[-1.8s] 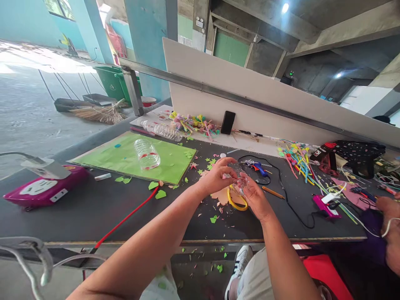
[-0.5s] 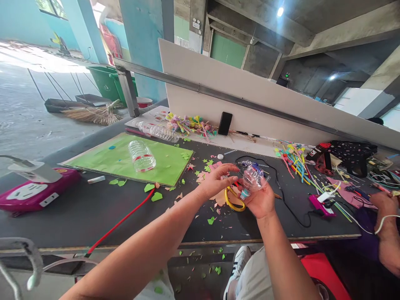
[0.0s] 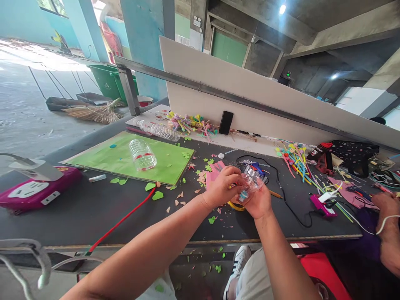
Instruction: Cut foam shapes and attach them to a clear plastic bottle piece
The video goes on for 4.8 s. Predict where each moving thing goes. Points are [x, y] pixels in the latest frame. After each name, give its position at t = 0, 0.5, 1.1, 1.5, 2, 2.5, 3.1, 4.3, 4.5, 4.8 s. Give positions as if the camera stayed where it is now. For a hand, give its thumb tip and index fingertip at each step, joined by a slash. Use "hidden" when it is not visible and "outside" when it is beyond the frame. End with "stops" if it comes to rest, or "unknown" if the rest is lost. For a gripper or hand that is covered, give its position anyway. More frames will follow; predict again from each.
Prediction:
clear plastic bottle top piece: [249, 182] [248, 184] [246, 186] [244, 181] [244, 180] [244, 182] [246, 187] [243, 192] stops
left hand: [246, 187]/[246, 185] [244, 185]/[245, 186] [247, 204]/[248, 177] [246, 195]/[244, 174] [237, 186]/[241, 172] [235, 188]/[242, 174] [242, 196]/[244, 177] [243, 206]/[247, 184] [244, 206]/[246, 184] [244, 204]/[246, 180]
right hand: [256, 177]/[246, 176] [256, 176]/[244, 177] [267, 176]/[250, 169] [265, 176]/[255, 169] [256, 182]/[252, 181] [252, 182]/[251, 180] [257, 186]/[255, 186] [253, 190]/[251, 185] [253, 189]/[251, 184] [256, 189]/[253, 181]

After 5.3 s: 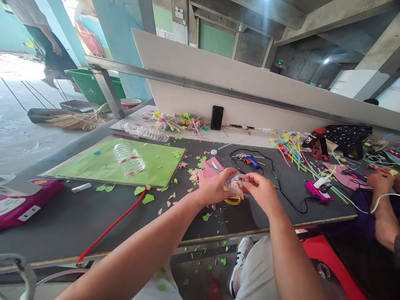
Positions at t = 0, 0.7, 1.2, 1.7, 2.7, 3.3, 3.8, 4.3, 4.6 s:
clear plastic bottle top piece: [237, 184] [236, 187] [235, 185] [235, 179] [231, 170] [222, 162] [234, 165] [231, 172] [231, 173]
left hand: [234, 195]/[238, 173] [235, 201]/[238, 178] [235, 198]/[239, 176] [233, 191]/[239, 173] [228, 185]/[233, 162] [226, 178]/[217, 148] [225, 170]/[224, 152] [223, 166]/[227, 162] [224, 169]/[224, 168]
right hand: [244, 182]/[242, 178] [245, 186]/[242, 183] [242, 188]/[243, 177] [244, 189]/[246, 180] [254, 170]/[249, 166] [218, 173]/[228, 153] [235, 173]/[233, 159] [235, 181]/[229, 163] [236, 181]/[230, 164]

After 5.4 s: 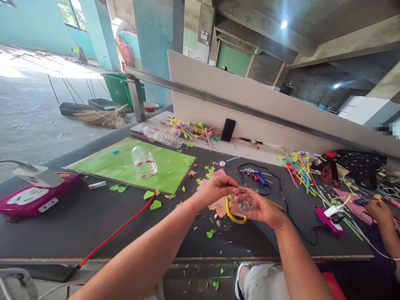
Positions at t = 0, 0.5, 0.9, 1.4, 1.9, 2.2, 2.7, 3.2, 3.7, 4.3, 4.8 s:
clear plastic bottle top piece: [244, 202] [248, 196] [249, 195] [247, 192] [243, 196] [243, 199] [246, 192] [246, 195] [244, 197] [247, 187] [242, 191]
left hand: [238, 191]/[237, 188] [233, 180]/[233, 184] [231, 179]/[231, 181] [230, 176]/[228, 180] [230, 176]/[226, 179] [234, 182]/[231, 183] [235, 184]/[234, 183] [237, 184]/[233, 185] [235, 186]/[236, 188] [230, 173]/[227, 174] [229, 173]/[226, 174]
right hand: [248, 216]/[241, 190] [256, 206]/[246, 185] [254, 208]/[248, 184] [247, 203]/[250, 182] [241, 209]/[243, 186] [244, 212]/[241, 190] [256, 202]/[245, 183] [254, 208]/[245, 184] [252, 211]/[242, 187] [248, 199]/[250, 179] [246, 201]/[243, 183]

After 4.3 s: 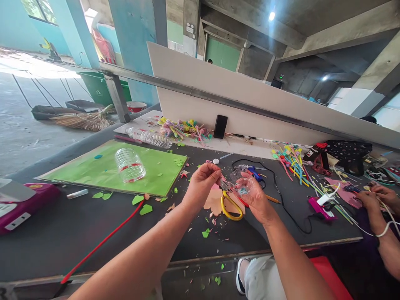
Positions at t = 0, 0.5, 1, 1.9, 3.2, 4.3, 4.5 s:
clear plastic bottle top piece: [241, 183] [235, 187] [241, 180] [248, 180] [183, 269] hidden outside
left hand: [221, 171]/[219, 172] [221, 170]/[218, 172] [226, 178]/[223, 178] [232, 171]/[229, 171] unknown
right hand: [242, 195]/[244, 175] [240, 198]/[237, 180] [243, 186]/[242, 178] [244, 186]/[252, 173] outside/[204, 230] unknown

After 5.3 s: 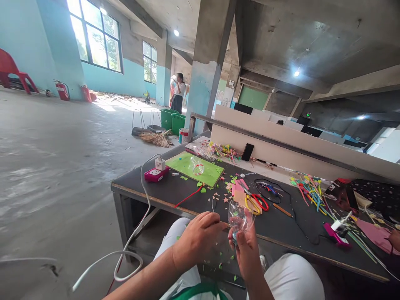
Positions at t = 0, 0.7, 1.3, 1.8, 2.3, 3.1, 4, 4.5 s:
clear plastic bottle top piece: [239, 220] [234, 226] [233, 227] [233, 228] [233, 228] [235, 230] [239, 217] [227, 207]
left hand: [218, 229]/[226, 228] [212, 230]/[219, 228] [214, 229]/[218, 232] [213, 236]/[218, 244] [212, 240]/[221, 250] [221, 232]/[222, 238] [229, 222]/[230, 216] [226, 217]/[222, 195]
right hand: [241, 229]/[246, 210] [237, 238]/[244, 214] unknown

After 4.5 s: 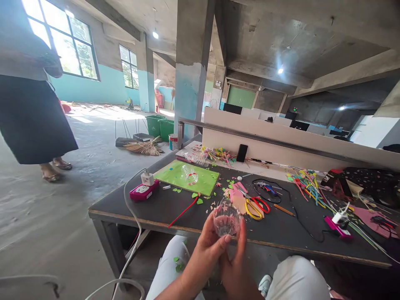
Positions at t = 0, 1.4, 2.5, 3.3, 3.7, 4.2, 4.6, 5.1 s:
clear plastic bottle top piece: [227, 222] [234, 264] [215, 248] [229, 262] [232, 256] [234, 254] [235, 251] [232, 249]
left hand: [227, 236]/[220, 208] [223, 281]/[233, 226] [205, 261]/[224, 231] [217, 281]/[230, 241] [222, 274]/[230, 238] [229, 271]/[231, 237] [234, 268]/[234, 237] [227, 264]/[228, 233]
right hand: [225, 249]/[241, 224] [243, 230]/[244, 234] [239, 237]/[236, 230] [243, 236]/[242, 237] [249, 238]/[246, 236] [245, 240]/[245, 244] [246, 236]/[244, 238] [247, 240]/[244, 244]

